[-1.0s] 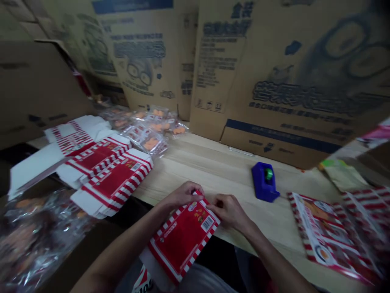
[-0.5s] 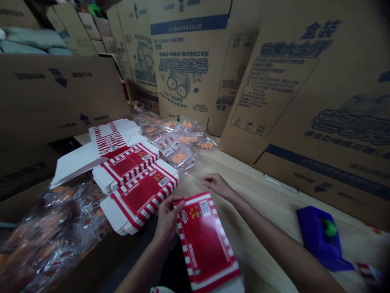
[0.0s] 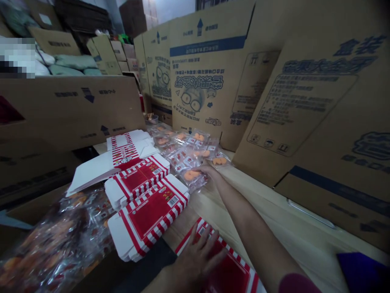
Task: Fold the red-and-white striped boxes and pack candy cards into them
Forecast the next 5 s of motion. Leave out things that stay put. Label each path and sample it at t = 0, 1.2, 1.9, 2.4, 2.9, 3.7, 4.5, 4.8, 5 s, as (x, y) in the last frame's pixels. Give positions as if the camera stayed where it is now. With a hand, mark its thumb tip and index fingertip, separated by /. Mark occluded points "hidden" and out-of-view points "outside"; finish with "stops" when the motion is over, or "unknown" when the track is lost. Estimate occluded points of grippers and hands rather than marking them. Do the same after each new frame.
red-and-white striped box: (224, 267) (201, 261) (214, 272) (221, 275) (220, 277) outside outside outside outside
candy card in clear wrapper: (194, 176) (316, 292) outside outside outside hidden hidden hidden hidden
left hand: (209, 282)/(226, 250) outside/(210, 243) outside/(229, 256) outside/(238, 262) outside/(239, 264) outside outside outside outside
right hand: (193, 169)/(197, 163) outside outside/(301, 281) outside/(259, 287) outside outside outside outside outside

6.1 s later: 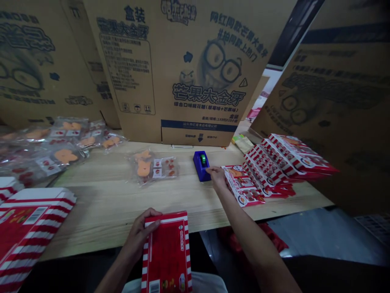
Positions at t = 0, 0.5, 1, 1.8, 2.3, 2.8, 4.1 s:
red-and-white striped box: (166, 254) (165, 260) (168, 263) hidden hidden hidden (280, 150)
red-and-white striped box: (18, 232) (18, 232) (18, 232) (18, 232) outside outside (153, 244)
left hand: (161, 218)/(159, 219) (162, 221)/(159, 220) (168, 222)/(165, 223) (144, 230)/(147, 209) (33, 245)/outside (47, 237)/outside (150, 220)/(150, 197)
right hand: (206, 166)/(206, 170) (210, 179)/(209, 182) (173, 224)/(181, 221) unknown

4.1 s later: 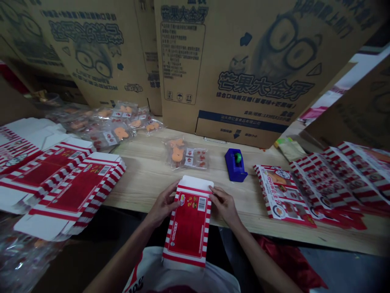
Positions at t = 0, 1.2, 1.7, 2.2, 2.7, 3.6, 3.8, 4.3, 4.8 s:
red-and-white striped box: (189, 221) (189, 236) (190, 239) (193, 239) (186, 215) (162, 225) (160, 221) (168, 209) (168, 199)
candy card in clear wrapper: (190, 157) (190, 157) (190, 157) (190, 157) (190, 157) (190, 157) (190, 157) (187, 157) (223, 190)
left hand: (183, 201)/(183, 181) (186, 193)/(185, 193) (185, 197)/(184, 200) (183, 199)/(180, 199) (187, 178)/(183, 175) (185, 197)/(183, 196) (170, 195)/(172, 193) (157, 207)/(149, 184) (164, 218)/(179, 184)
right hand: (210, 193)/(208, 186) (204, 196)/(204, 196) (206, 199)/(208, 205) (246, 169)/(244, 170) (245, 178)/(243, 180) (187, 205)/(193, 200) (182, 203)/(174, 204) (187, 146)/(186, 147) (225, 170)/(223, 161)

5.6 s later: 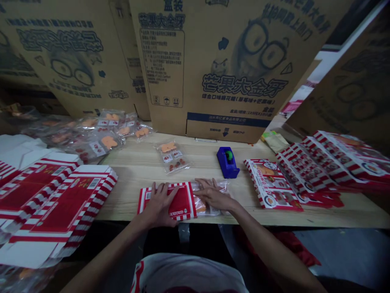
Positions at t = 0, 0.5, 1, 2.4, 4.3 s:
red-and-white striped box: (169, 202) (175, 205) (190, 221) (189, 239) (199, 243)
left hand: (174, 221)/(178, 188) (182, 223)/(183, 189) (182, 207)/(176, 187) (177, 203)/(176, 206) (198, 206)/(194, 207)
right hand: (200, 195)/(190, 196) (207, 196)/(205, 187) (205, 200)/(210, 193) (198, 199)/(199, 201) (217, 187)/(219, 192)

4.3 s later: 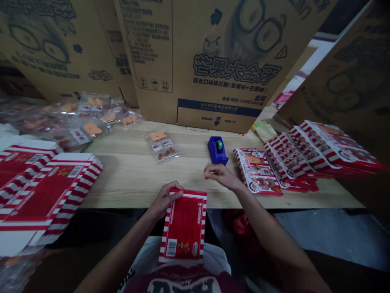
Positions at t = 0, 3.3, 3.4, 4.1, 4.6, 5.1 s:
red-and-white striped box: (44, 198) (138, 177) (163, 186) (172, 197) (177, 203) (171, 210)
left hand: (184, 192)/(181, 193) (148, 201)/(129, 168) (161, 200)/(144, 170) (158, 186)/(160, 186) (163, 195)/(164, 186) (160, 185)/(162, 174)
right hand: (204, 174)/(206, 179) (191, 190)/(193, 171) (174, 192)/(176, 175) (183, 182)/(184, 187) (185, 196)/(185, 187) (189, 181)/(185, 177)

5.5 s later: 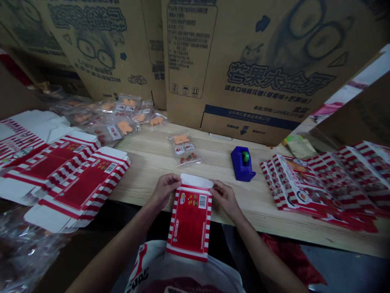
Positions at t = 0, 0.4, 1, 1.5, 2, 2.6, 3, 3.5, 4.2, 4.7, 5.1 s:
red-and-white striped box: (191, 218) (191, 224) (192, 223) (193, 229) (196, 232) (196, 231) (195, 233) (186, 230) (168, 231) (161, 216) (171, 195)
left hand: (183, 182)/(182, 181) (185, 186)/(186, 191) (186, 189)/(185, 192) (186, 197)/(190, 198) (187, 202)/(192, 199) (188, 201)/(190, 199) (191, 202)/(189, 197) (182, 191)/(179, 185) (191, 193)/(190, 191) (165, 182)/(166, 180) (152, 197)/(145, 179)
right hand: (209, 189)/(206, 182) (209, 194)/(205, 190) (207, 194)/(209, 192) (208, 198)/(210, 201) (211, 204)/(211, 204) (209, 204)/(211, 200) unknown

